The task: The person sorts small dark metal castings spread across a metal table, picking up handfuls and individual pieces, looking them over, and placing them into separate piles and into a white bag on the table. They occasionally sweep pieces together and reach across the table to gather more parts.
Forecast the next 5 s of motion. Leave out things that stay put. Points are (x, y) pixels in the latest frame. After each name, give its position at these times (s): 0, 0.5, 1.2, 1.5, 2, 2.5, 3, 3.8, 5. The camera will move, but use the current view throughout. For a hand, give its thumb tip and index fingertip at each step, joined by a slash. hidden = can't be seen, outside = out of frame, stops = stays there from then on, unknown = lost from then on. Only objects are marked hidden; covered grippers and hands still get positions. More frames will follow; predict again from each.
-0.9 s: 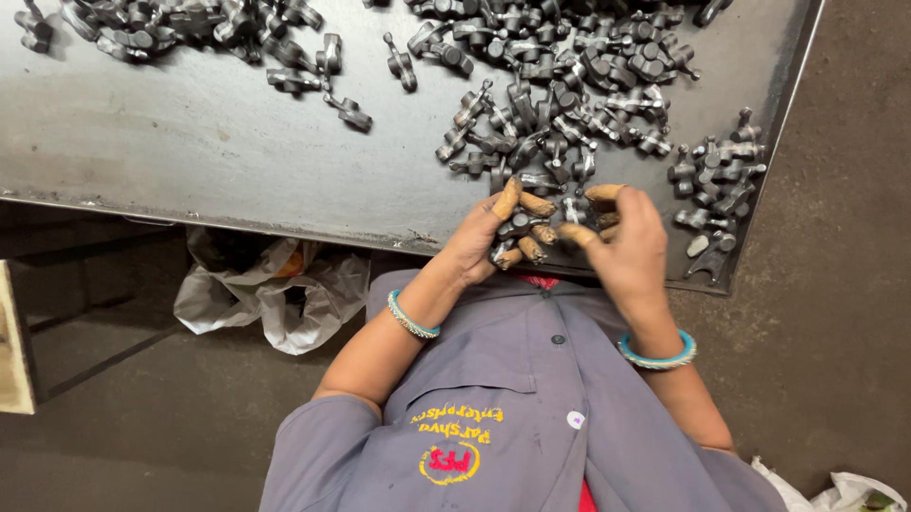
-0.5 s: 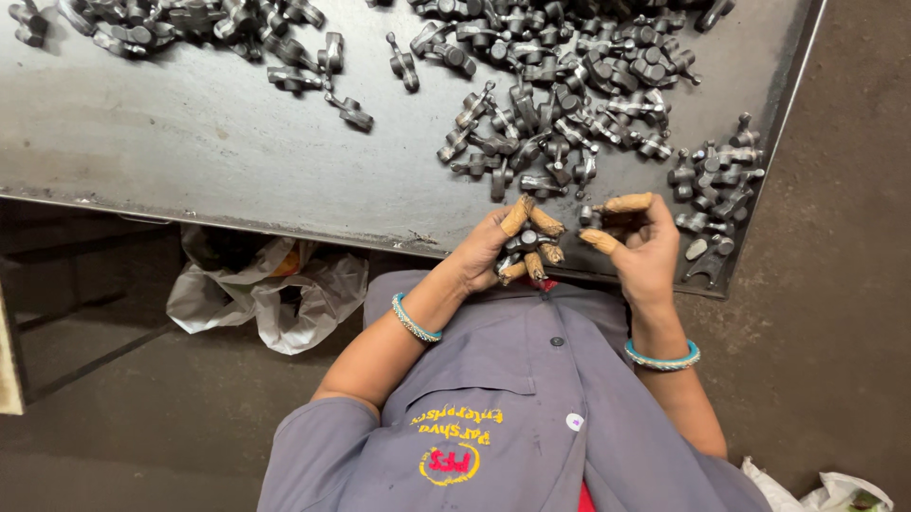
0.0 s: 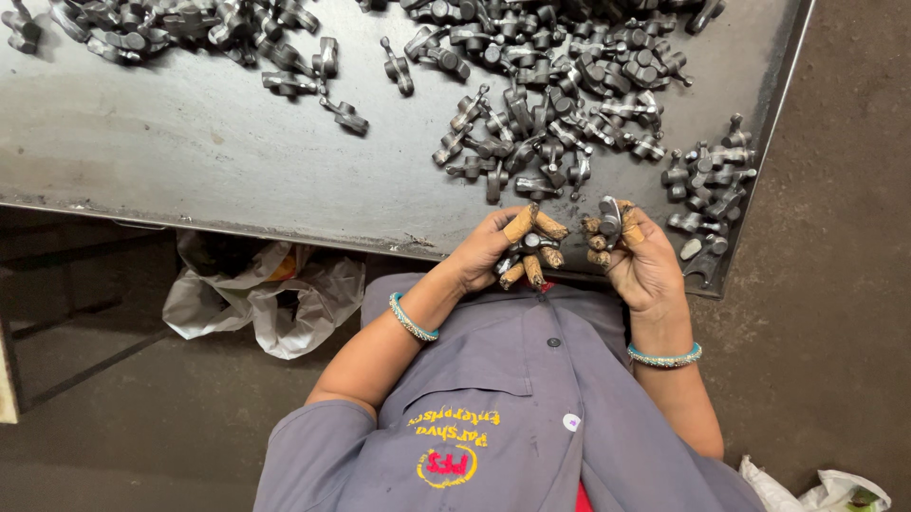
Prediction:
handful of dark metal castings: (524, 252) (520, 250) (518, 245) (519, 244) (511, 235) (489, 219) (492, 222) (517, 237) outside
small dark metal casting: (579, 171) (577, 174) (596, 197) (586, 216) (539, 251) (543, 254) (577, 230) (587, 223) hidden
left hand: (528, 210)/(555, 231) (525, 216)/(551, 222) (524, 211)/(547, 218) (526, 218)/(543, 207) (506, 210)/(522, 195) (461, 181)/(506, 190) (469, 186)/(508, 194) (512, 208)/(538, 204) outside
right hand: (626, 204)/(606, 196) (567, 194)/(584, 158) (582, 208)/(607, 186) (600, 212)/(605, 196) (559, 236)/(573, 217) (554, 249)/(567, 226) (553, 232)/(572, 216) (606, 225)/(612, 206) (557, 175)/(546, 151)

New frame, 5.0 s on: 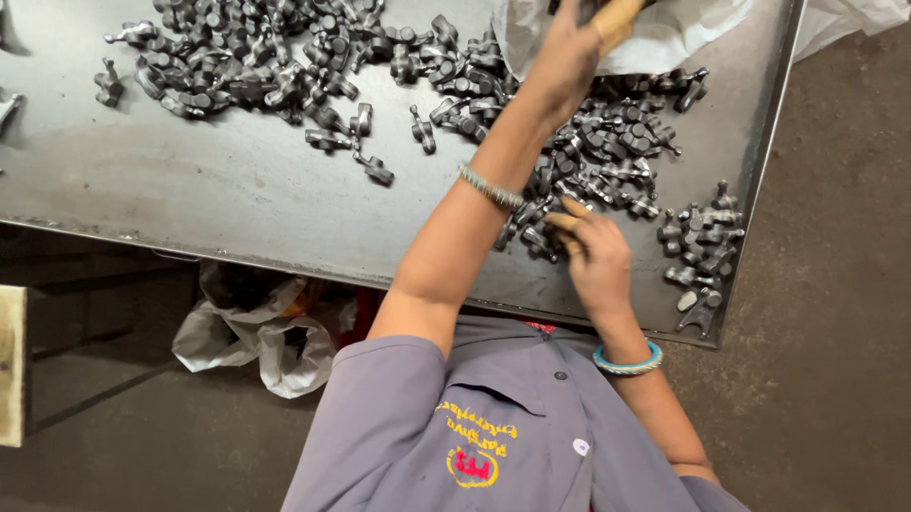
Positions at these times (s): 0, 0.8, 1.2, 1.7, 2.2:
small dark metal casting: (539, 243) (576, 263) (539, 271) (430, 213) (474, 247)
small dark metal casting: hidden (557, 231) (557, 231) (563, 255) (614, 274)
small cluster of metal castings: (479, 211) (479, 211) (479, 211) (479, 211) (502, 222)
left hand: outside (555, 260)/(557, 244) (542, 246)/(555, 249) (471, 225)/(441, 189) (506, 253)/(479, 236)
right hand: (561, 229)/(551, 207) (594, 262)/(589, 244) (566, 283)/(572, 269) (545, 272)/(557, 247) (631, 269)/(629, 248)

